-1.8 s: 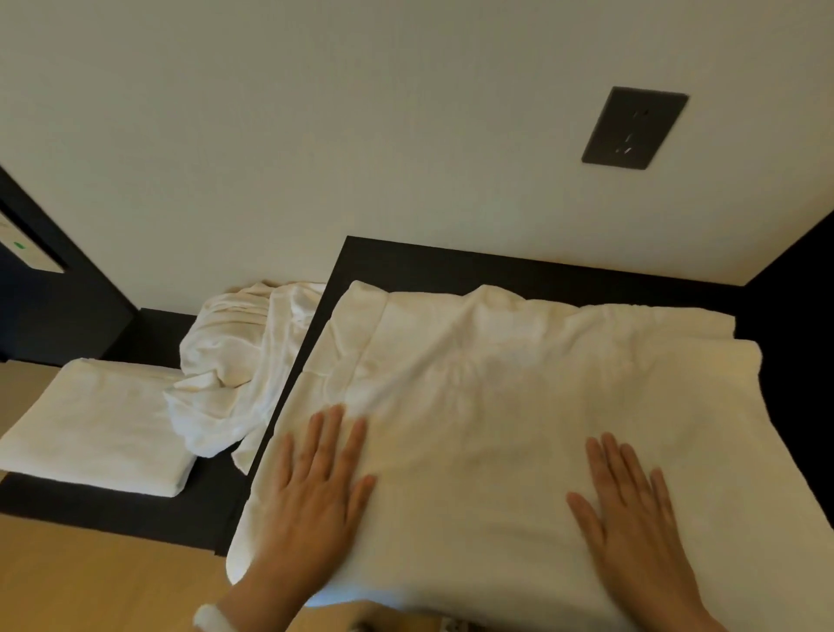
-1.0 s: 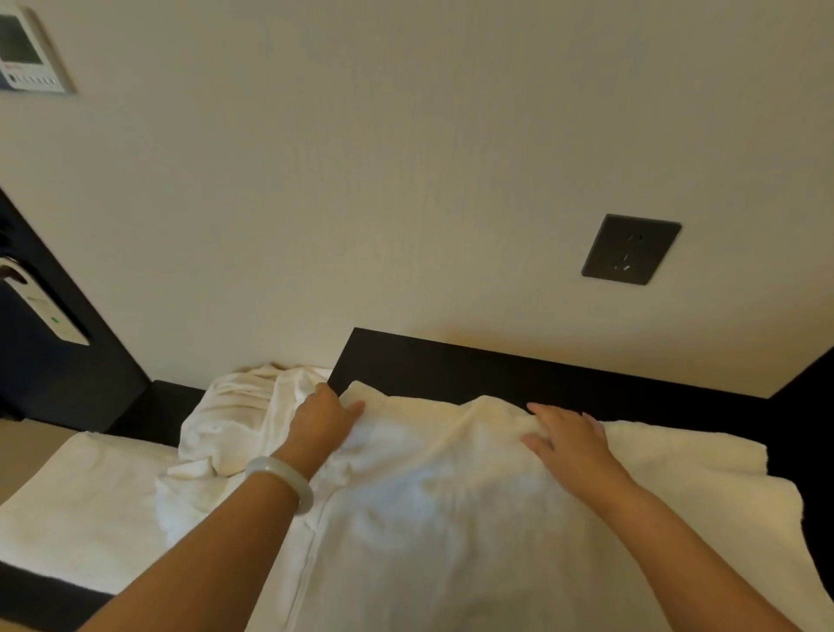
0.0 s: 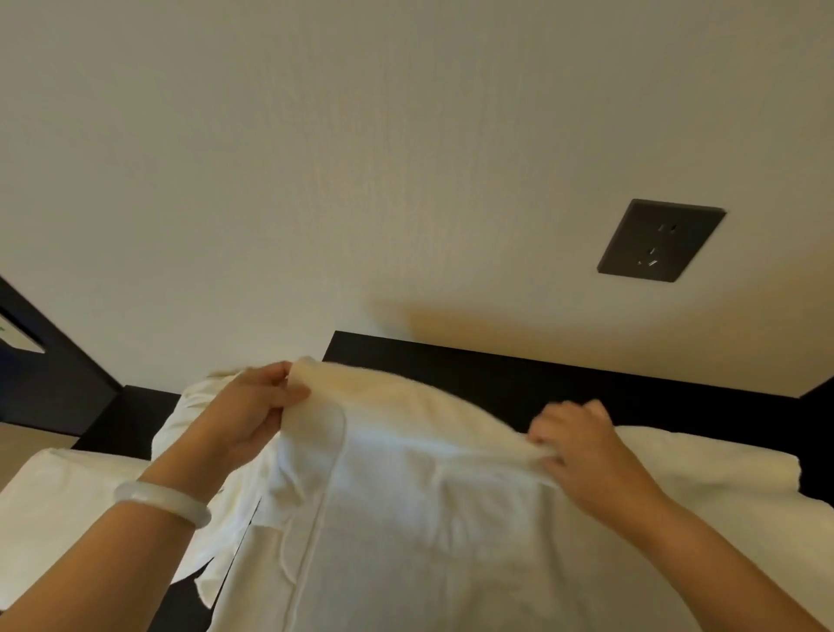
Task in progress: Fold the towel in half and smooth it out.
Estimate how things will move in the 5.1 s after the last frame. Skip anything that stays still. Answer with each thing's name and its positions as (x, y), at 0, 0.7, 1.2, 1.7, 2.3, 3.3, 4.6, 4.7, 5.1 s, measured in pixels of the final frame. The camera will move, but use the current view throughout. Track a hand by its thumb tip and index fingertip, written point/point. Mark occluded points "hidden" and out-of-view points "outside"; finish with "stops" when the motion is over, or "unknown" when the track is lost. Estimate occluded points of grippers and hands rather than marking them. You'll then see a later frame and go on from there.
large white towel: (502, 534) (508, 540) (488, 486) (516, 521) (518, 603) (477, 491) (475, 470) (472, 471) (474, 463)
left hand: (304, 397)/(314, 385) (369, 379)/(379, 379) (321, 321)/(330, 315) (394, 524)/(405, 471) (330, 534)/(323, 470) (355, 367)/(357, 332) (303, 326)/(312, 332) (305, 343)/(316, 342) (324, 349)/(322, 347)
right hand: (528, 454)/(527, 454) (479, 468)/(477, 404) (507, 352)/(524, 342) (562, 514)/(561, 484) (553, 567)/(557, 510) (503, 384)/(494, 379) (608, 356)/(616, 348) (619, 378)/(608, 360) (505, 379)/(512, 369)

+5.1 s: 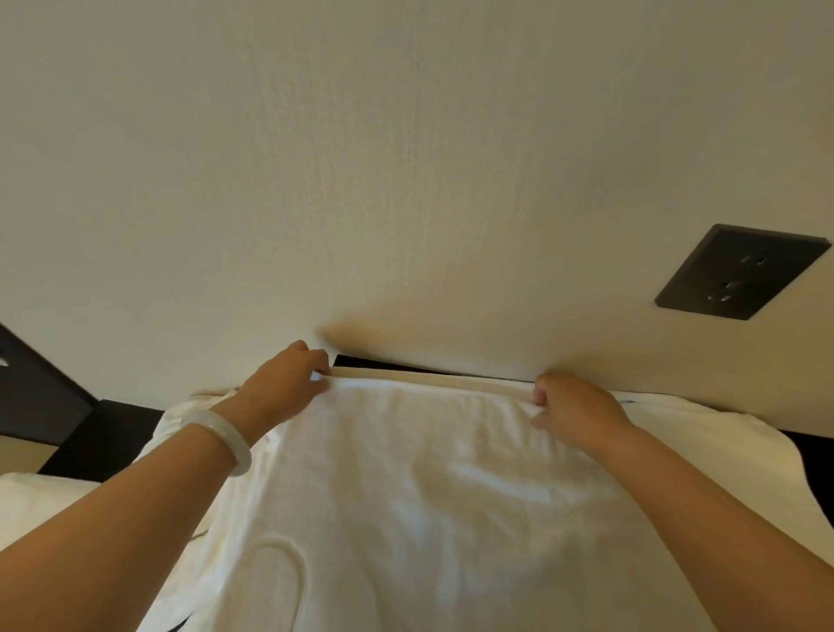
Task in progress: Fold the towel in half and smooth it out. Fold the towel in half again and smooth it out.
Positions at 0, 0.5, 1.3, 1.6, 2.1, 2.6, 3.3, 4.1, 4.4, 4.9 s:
large white towel: (502, 521) (493, 514) (514, 541) (545, 593) (542, 627) (571, 548) (592, 529) (592, 528) (598, 536) (609, 546)
left hand: (326, 378)/(324, 377) (312, 357)/(304, 364) (425, 505)/(398, 471) (476, 587)/(460, 518) outside/(449, 575) (651, 482)/(640, 448) (683, 440)/(676, 444) (730, 444)/(712, 446) (727, 456)/(706, 448) (679, 431)/(665, 435)
right hand: (533, 417)/(541, 405) (520, 396)/(531, 387) (532, 447)/(533, 405) (710, 601)/(701, 536) outside (768, 477)/(778, 465) (800, 456)/(805, 454) (794, 453)/(793, 455) (774, 489)/(777, 472) outside

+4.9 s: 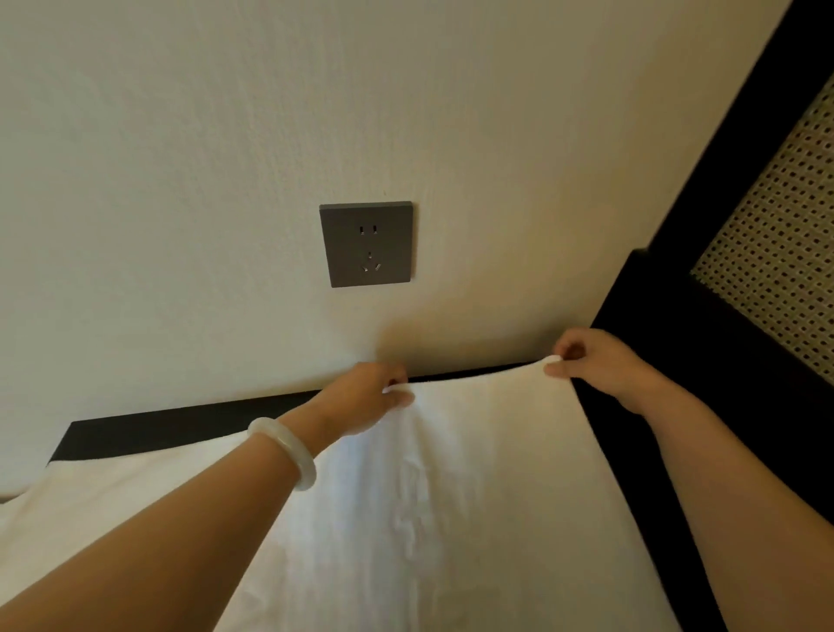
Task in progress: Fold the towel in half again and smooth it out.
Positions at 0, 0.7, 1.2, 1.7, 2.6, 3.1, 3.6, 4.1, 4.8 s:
large white towel: (365, 521) (364, 523) (371, 514) (353, 509) (331, 530) (296, 545) (286, 543) (286, 540) (270, 547)
left hand: (410, 392)/(397, 400) (401, 395)/(383, 403) (414, 376)/(402, 372) (399, 381)/(381, 386) (272, 396)/(254, 410) (254, 476)/(254, 432) (199, 444)/(197, 423) (199, 411)/(176, 421) (65, 443)/(49, 454)
right hand: (544, 372)/(556, 364) (521, 386)/(527, 392) (528, 362)/(540, 373) (445, 402)/(460, 371) (458, 396)/(486, 368) (360, 420)/(395, 383) (273, 463)/(294, 414) (268, 465)/(296, 413) (275, 461)/(295, 412)

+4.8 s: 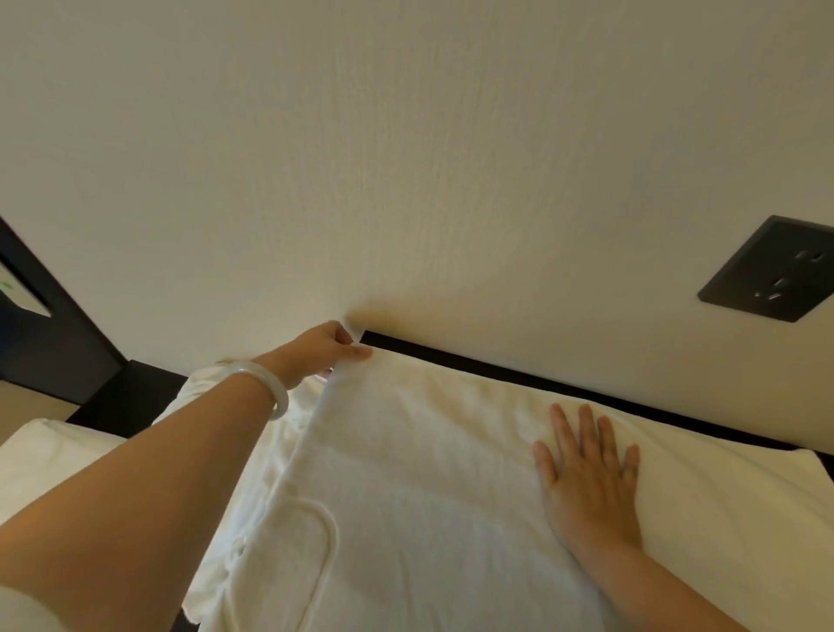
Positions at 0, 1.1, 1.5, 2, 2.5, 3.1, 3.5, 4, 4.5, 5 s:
large white towel: (508, 515) (562, 548) (566, 566) (575, 594) (590, 575) outside outside outside outside outside
left hand: (369, 348)/(351, 351) (487, 452)/(475, 399) (561, 474)/(546, 415) (516, 496)/(504, 428) (482, 430)/(463, 378) (473, 503)/(460, 445) outside/(447, 550) outside/(388, 611) (448, 537)/(428, 464) (444, 627)/(434, 539)
right hand: (543, 441)/(562, 401) (685, 468)/(677, 433) (795, 484)/(815, 455) (712, 512)/(719, 465) (777, 500)/(788, 460) (759, 571)/(766, 519) outside/(637, 596) outside outside/(800, 588) outside

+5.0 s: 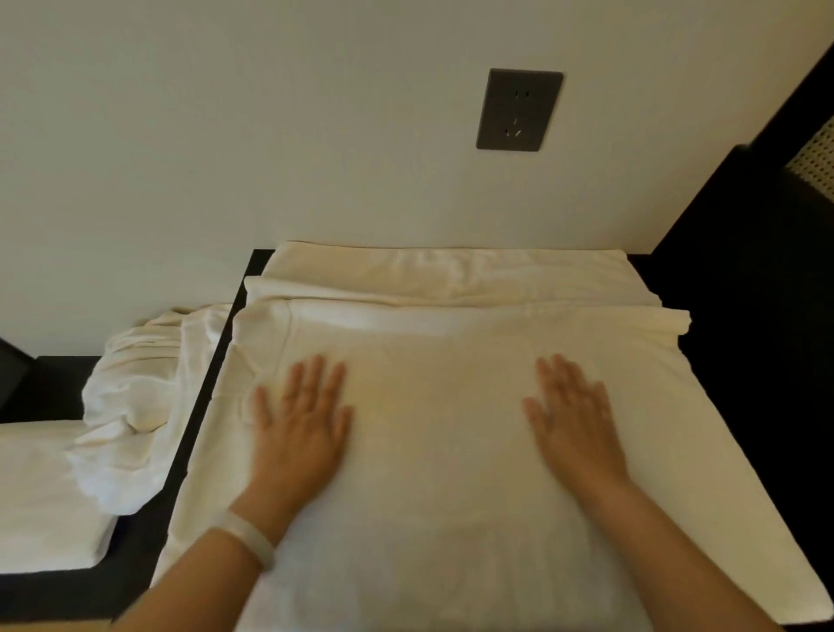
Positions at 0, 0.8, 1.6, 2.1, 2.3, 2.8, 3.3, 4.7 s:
large white towel: (456, 424) (457, 408) (457, 426) (452, 430) (456, 437) (459, 441) (462, 405) (447, 434)
left hand: (344, 408)/(334, 369) (381, 378)/(370, 336) (438, 474)/(439, 425) (305, 440)/(294, 389) (374, 470)/(360, 421) (338, 498)/(321, 449) (409, 434)/(397, 396) (279, 548)/(288, 528)
right hand: (533, 401)/(546, 363) (518, 356)/(546, 327) (447, 458)/(454, 416) (612, 429)/(635, 395) (526, 439)/(542, 393) (579, 470)/(604, 419) (485, 413)/(505, 377) (377, 524)/(376, 532)

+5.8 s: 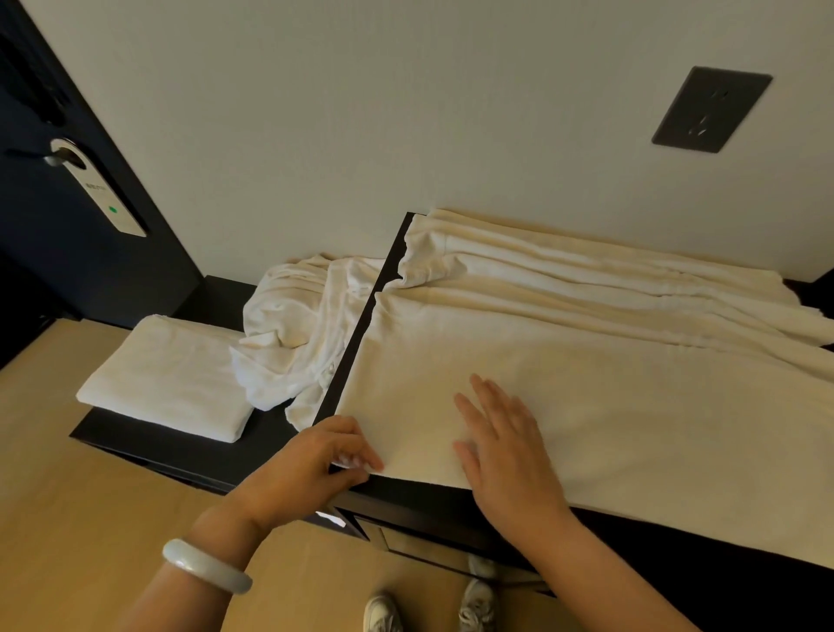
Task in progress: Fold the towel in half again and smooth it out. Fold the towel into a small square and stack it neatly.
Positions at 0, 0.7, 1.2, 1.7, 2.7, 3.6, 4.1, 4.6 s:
large white towel: (586, 378) (599, 376) (599, 376) (599, 376) (586, 377) (598, 354) (609, 349) (619, 341)
left hand: (366, 473)/(382, 472) (514, 397)/(506, 354) (581, 431)/(584, 396) (579, 433)/(581, 403) (371, 405)/(355, 410) (371, 371)/(375, 352) (386, 305)/(394, 322) (386, 290)/(391, 307)
right hand: (459, 442)/(459, 408) (586, 421)/(607, 390) (769, 459)/(814, 442) (649, 450)/(657, 404) (504, 420)/(504, 373) (582, 447)/(574, 447) (593, 476)/(603, 455) (623, 431)/(628, 411)

